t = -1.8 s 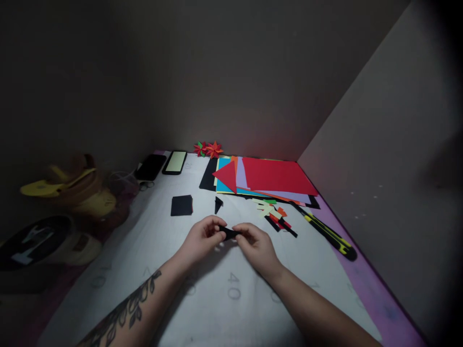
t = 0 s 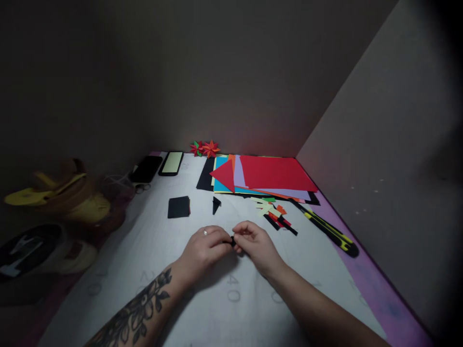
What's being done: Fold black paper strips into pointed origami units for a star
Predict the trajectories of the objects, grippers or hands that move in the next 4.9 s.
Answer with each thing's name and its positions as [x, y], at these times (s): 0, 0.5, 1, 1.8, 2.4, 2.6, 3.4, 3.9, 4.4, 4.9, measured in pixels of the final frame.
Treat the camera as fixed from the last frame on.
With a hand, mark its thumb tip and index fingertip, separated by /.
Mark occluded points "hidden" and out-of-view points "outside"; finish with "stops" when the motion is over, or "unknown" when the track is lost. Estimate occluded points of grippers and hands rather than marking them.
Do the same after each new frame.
black folded origami unit: [232, 241] [227, 241] [216, 236] [224, 248] [226, 234] [227, 236] [224, 242] [224, 245] [224, 244] [225, 239]
left hand: [229, 248]/[236, 253] [223, 236]/[222, 238] [227, 238]/[217, 229] [224, 238]/[215, 225] [232, 243]/[228, 226] [223, 240]/[226, 233] [223, 242]/[228, 238] [224, 244]/[229, 240] [226, 244]/[228, 242] [228, 247]/[226, 240]
right hand: [233, 236]/[234, 233] [233, 240]/[236, 233] [232, 240]/[236, 235] [238, 240]/[228, 240] [237, 232]/[238, 238] [233, 239]/[232, 238] [231, 252]/[232, 244] [230, 251]/[234, 242] [231, 245]/[235, 241] [235, 242]/[232, 239]

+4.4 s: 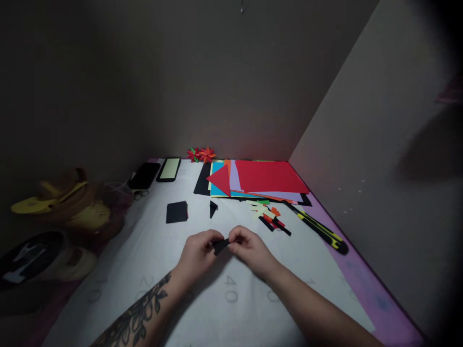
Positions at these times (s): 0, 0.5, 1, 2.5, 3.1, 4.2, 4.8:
black folded origami unit: [221, 246] [222, 241] [221, 241] [224, 243] [227, 234] [227, 237] [226, 244]
left hand: [223, 246]/[225, 244] [225, 249]/[223, 242] [227, 249]/[224, 244] [219, 239]/[222, 244] [216, 228]/[213, 235] [229, 242]/[224, 247] [224, 246]/[221, 233]
right hand: [228, 246]/[231, 242] [231, 243]/[229, 240] [233, 243]/[228, 242] [235, 240]/[237, 237] [235, 240]/[242, 246] [231, 236]/[236, 246] [234, 237]/[234, 241]

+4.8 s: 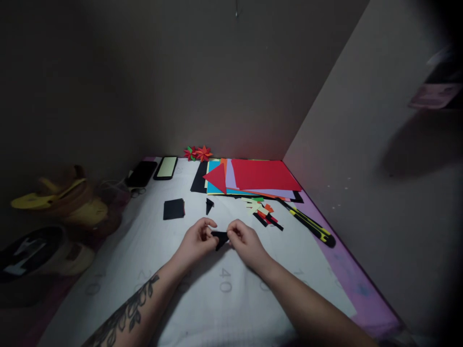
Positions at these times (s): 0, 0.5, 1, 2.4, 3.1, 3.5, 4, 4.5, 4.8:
black folded origami unit: [221, 238] [220, 233] [223, 231] [220, 239] [213, 228] [216, 229] [218, 234] [223, 234] [226, 241]
left hand: [218, 240]/[216, 228] [216, 235]/[215, 229] [216, 238]/[219, 234] [221, 236]/[218, 244] [213, 228]/[207, 237] [215, 229]/[210, 240] [215, 229]/[215, 232] [215, 230]/[218, 229] [219, 235]/[221, 239]
right hand: [228, 232]/[228, 235] [227, 236]/[222, 234] [225, 236]/[226, 233] [223, 237]/[226, 234] [221, 238]/[228, 231] [223, 233]/[227, 225] [223, 240]/[222, 229] [229, 232]/[221, 225] [225, 228]/[221, 231]

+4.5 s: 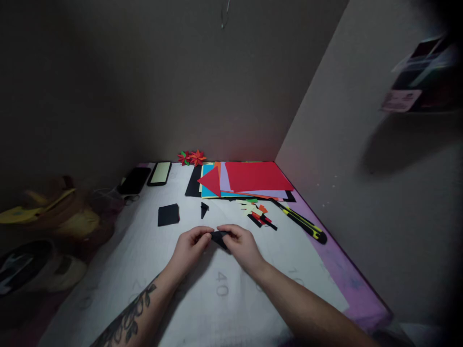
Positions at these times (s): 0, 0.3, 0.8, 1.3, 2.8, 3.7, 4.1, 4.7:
left hand: [211, 235]/[214, 233] [215, 239]/[217, 243] [208, 232]/[209, 234] [210, 234]/[212, 234] [219, 245]/[221, 243] [215, 236]/[215, 242] [218, 239]/[216, 242] [219, 243]/[217, 238]
right hand: [225, 236]/[217, 229] [221, 232]/[217, 235] [221, 228]/[215, 231] [221, 235]/[221, 231] [225, 242]/[221, 249] [224, 238]/[222, 244] [222, 240]/[221, 246] [222, 237]/[223, 242]

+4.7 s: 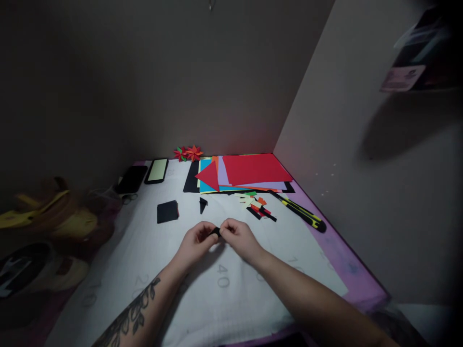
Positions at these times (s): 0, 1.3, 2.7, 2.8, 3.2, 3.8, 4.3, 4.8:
black folded origami unit: [216, 232] [215, 241] [215, 234] [217, 238] [220, 241] [213, 237] [213, 242] [213, 241]
left hand: [218, 237]/[216, 232] [215, 234]/[214, 242] [216, 234]/[214, 239] [217, 235]/[215, 240] [219, 238]/[219, 239] [214, 231]/[211, 228] [213, 229]/[211, 222] [215, 232]/[213, 224]

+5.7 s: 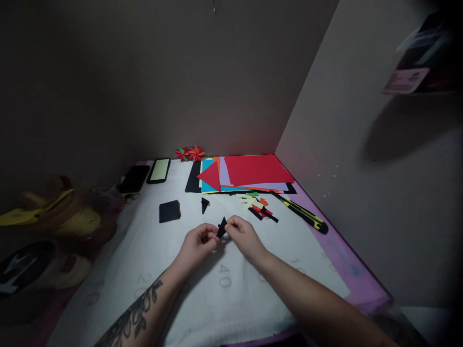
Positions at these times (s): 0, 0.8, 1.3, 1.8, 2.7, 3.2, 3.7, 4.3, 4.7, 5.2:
black folded origami unit: [221, 228] [224, 226] [221, 216] [213, 204] hidden hidden [212, 204] stops
black paper square: [169, 211] [169, 211] [169, 211] [169, 211] [169, 211] [169, 211] [170, 215] [204, 219] [206, 232] [209, 227]
left hand: [220, 240]/[219, 233] [218, 240]/[219, 235] [211, 236]/[213, 234] [208, 238]/[212, 239] [207, 240]/[209, 240] [206, 241]/[209, 244] [213, 252]/[215, 254] [195, 219]/[193, 208] [205, 229]/[205, 222] [207, 226]/[207, 220]
right hand: [226, 226]/[230, 231] [229, 222]/[233, 228] [226, 213]/[229, 219] [218, 198]/[216, 200] [205, 217]/[197, 209] [187, 213]/[181, 206] [171, 223]/[171, 221] [210, 211]/[214, 209] [218, 230]/[210, 228] [217, 226]/[218, 228]

